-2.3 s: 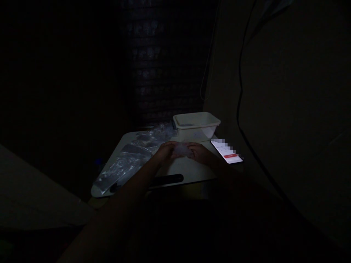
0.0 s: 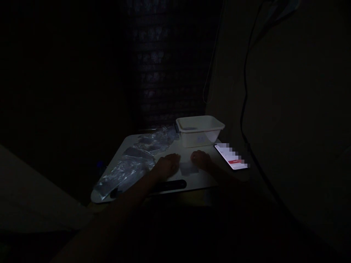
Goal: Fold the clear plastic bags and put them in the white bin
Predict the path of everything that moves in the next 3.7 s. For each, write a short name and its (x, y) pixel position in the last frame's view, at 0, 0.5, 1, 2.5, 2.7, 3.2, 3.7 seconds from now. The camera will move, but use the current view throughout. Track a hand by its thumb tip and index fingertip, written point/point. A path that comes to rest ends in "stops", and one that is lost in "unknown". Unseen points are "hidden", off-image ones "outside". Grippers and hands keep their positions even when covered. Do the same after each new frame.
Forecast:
small folded clear plastic bag: (188, 167) hidden hidden (186, 133) (196, 114) (192, 129) (191, 134)
left hand: (180, 165)/(182, 158) (188, 174)/(187, 163) (189, 175)/(186, 164) (177, 134)/(177, 135) (178, 126)/(175, 126) (182, 135)/(178, 128) (183, 136)/(180, 129)
right hand: (194, 157)/(192, 158) (184, 171)/(181, 162) (184, 170)/(182, 163) (192, 131)/(197, 135) (200, 116)/(202, 120) (197, 128)/(200, 130) (196, 131)/(196, 127)

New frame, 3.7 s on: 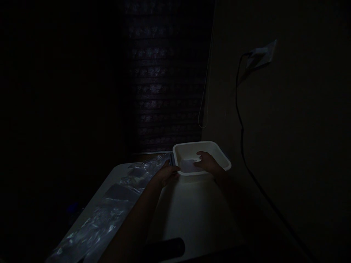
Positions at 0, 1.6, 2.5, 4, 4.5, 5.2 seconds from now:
crinkled clear plastic bag: hidden hidden (159, 168) (181, 196) (182, 197) (182, 192)
left hand: (180, 169)/(176, 160) (179, 166)/(176, 160) (153, 181)/(155, 178) (177, 191)/(179, 187) (178, 193)/(179, 195) (169, 187)/(171, 190)
right hand: (195, 163)/(194, 157) (196, 151)/(198, 159) (195, 167)/(189, 165) (183, 183)/(179, 184) (186, 179)/(181, 180) (186, 184)/(185, 187)

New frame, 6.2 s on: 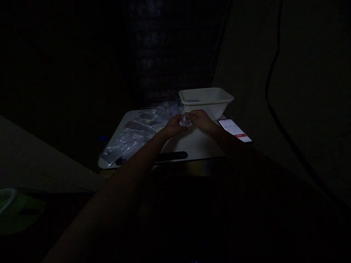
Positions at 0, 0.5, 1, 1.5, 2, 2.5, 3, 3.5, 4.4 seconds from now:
crinkled clear plastic bag: (186, 121) (188, 120) (189, 120) (186, 120) (187, 121) (186, 125) (189, 123) (192, 125) (186, 128)
left hand: (187, 129)/(187, 118) (183, 122)/(183, 123) (182, 123)/(182, 126) (175, 119)/(176, 122) (173, 123)/(177, 119) (170, 117)/(172, 119) (172, 119)/(172, 121) (177, 121)/(178, 121) (174, 119)/(174, 116)
right hand: (188, 115)/(188, 122) (191, 109)/(192, 122) (192, 109)/(195, 123) (193, 118)/(194, 122) (197, 114)/(196, 116) (194, 119)/(195, 121) (198, 114)/(197, 118) (196, 113)/(197, 113) (196, 117)/(194, 111)

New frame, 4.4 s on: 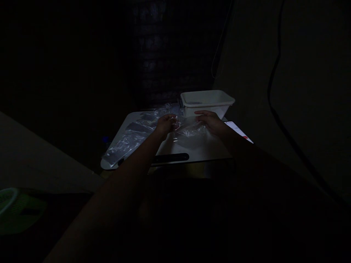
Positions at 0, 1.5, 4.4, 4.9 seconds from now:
right hand: (197, 119)/(195, 113) (196, 124)/(196, 119) (201, 123)/(204, 118) (198, 124)/(200, 120)

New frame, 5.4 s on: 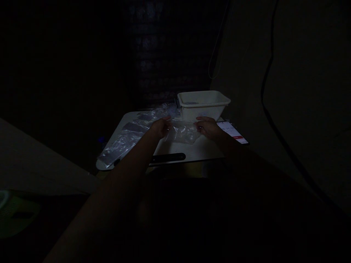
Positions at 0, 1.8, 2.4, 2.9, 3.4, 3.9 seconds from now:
crinkled clear plastic bag: (183, 131) (185, 132) (187, 141) (186, 142) (188, 138) (182, 137)
left hand: (170, 124)/(171, 117) (170, 126)/(167, 112) (176, 138)/(178, 130) (172, 138)/(170, 136) (192, 152)/(186, 141) unknown
right hand: (195, 125)/(197, 119) (203, 122)/(206, 119) unknown

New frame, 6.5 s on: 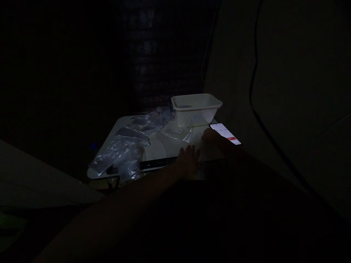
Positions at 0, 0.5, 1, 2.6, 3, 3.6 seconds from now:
left hand: (204, 162)/(199, 150) (199, 154)/(194, 145) (200, 154)/(195, 144) (190, 147)/(190, 142) (186, 146)/(184, 140) (180, 142)/(176, 136)

